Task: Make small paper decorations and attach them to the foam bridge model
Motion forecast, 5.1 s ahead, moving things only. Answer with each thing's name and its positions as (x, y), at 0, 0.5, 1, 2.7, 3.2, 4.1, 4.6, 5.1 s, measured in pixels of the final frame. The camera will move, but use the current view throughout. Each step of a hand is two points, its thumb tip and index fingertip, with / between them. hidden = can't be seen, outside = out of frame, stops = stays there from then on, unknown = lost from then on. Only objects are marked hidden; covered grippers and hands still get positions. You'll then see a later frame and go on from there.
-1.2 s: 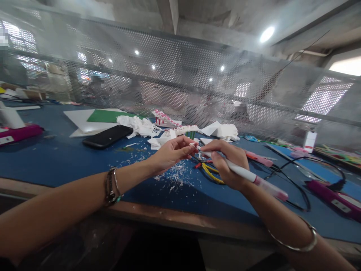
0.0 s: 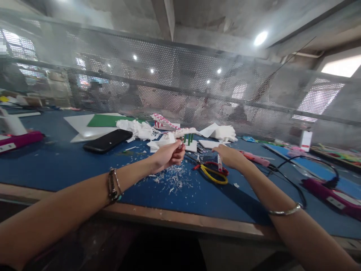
pink hot glue gun: (254, 158) (254, 158) (254, 158) hidden (216, 137) (204, 144) stops
small white and red paper decoration: (182, 142) (187, 151) (191, 150) hidden hidden hidden hidden hidden
left hand: (184, 139)/(181, 152) (192, 145)/(185, 158) (194, 148)/(196, 155) (183, 124)/(184, 128) (178, 123)/(180, 128) (165, 140)/(167, 142) stops
right hand: (218, 152)/(211, 155) (185, 159)/(186, 156) (191, 154)/(186, 152) unknown

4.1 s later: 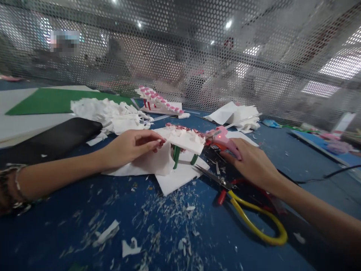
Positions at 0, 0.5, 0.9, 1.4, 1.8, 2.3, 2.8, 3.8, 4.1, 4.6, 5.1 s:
pink hot glue gun: (222, 140) (222, 140) (223, 140) (229, 141) (293, 153) (291, 161) (299, 168) stops
small white and red paper decoration: hidden hidden hidden (158, 140) (165, 148) (180, 170) (176, 175) hidden hidden hidden hidden
left hand: (160, 144)/(163, 145) (159, 144)/(162, 146) (159, 144)/(162, 146) (159, 145)/(164, 140) (166, 154)/(166, 149) (181, 179)/(182, 173) (180, 174)/(181, 183) (160, 159)/(166, 150) stops
right hand: (221, 151)/(225, 148) (225, 151)/(227, 151) (227, 150)/(227, 149) (232, 150)/(247, 159) (292, 162)/(308, 173) (280, 162)/(276, 153) (188, 194)/(176, 178) (198, 152)/(195, 152) (195, 152)/(194, 151) (193, 152)/(188, 148) (191, 153)/(186, 149)

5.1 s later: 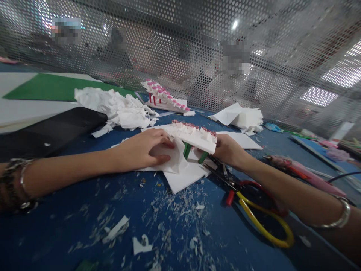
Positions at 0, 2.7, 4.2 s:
right hand: (199, 151)/(194, 147) (199, 151)/(194, 150) (261, 153)/(256, 157)

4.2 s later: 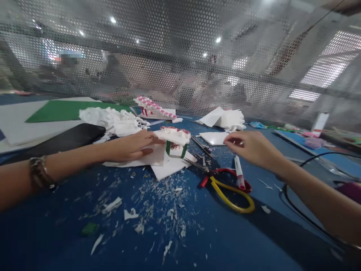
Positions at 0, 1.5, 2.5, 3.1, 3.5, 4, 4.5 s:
pink hot glue gun: hidden (269, 140) (241, 156) (223, 155) (210, 147) stops
white foam bridge model with green pillars: (174, 144) (170, 165) (178, 150) (177, 152) (174, 154) stops
left hand: (153, 150)/(161, 147) (188, 153)/(188, 160) (182, 147)/(180, 148) (180, 144)/(182, 147) (179, 143)/(177, 145) (179, 144)/(177, 144) (180, 146)/(178, 147)
right hand: (227, 143)/(225, 148) (258, 144)/(268, 143) (232, 159)/(237, 151) (217, 158)/(221, 154) (210, 155)/(211, 148) (212, 152)/(210, 149) (212, 152)/(211, 148)

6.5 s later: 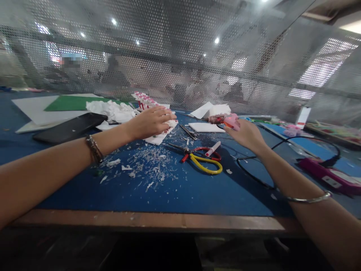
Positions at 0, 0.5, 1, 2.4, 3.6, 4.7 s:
pink hot glue gun: (227, 120) (249, 133) (251, 142) stops
white foam bridge model with green pillars: (166, 129) (154, 123) (156, 125) stops
left hand: (166, 126)/(168, 128) (139, 122)/(138, 110) (140, 139)/(142, 132) stops
right hand: (225, 128)/(230, 130) (245, 134)/(256, 145) (190, 131)/(187, 133) (168, 133)/(167, 131) (166, 133)/(169, 133) (169, 132)/(168, 133)

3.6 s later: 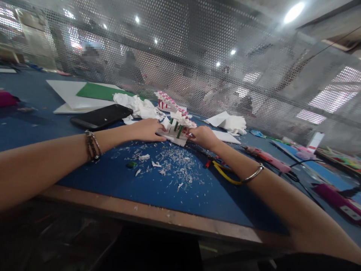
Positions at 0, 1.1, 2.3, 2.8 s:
right hand: (188, 136)/(189, 136) (191, 136)/(189, 137) (189, 135)/(185, 135) (197, 136)/(194, 137)

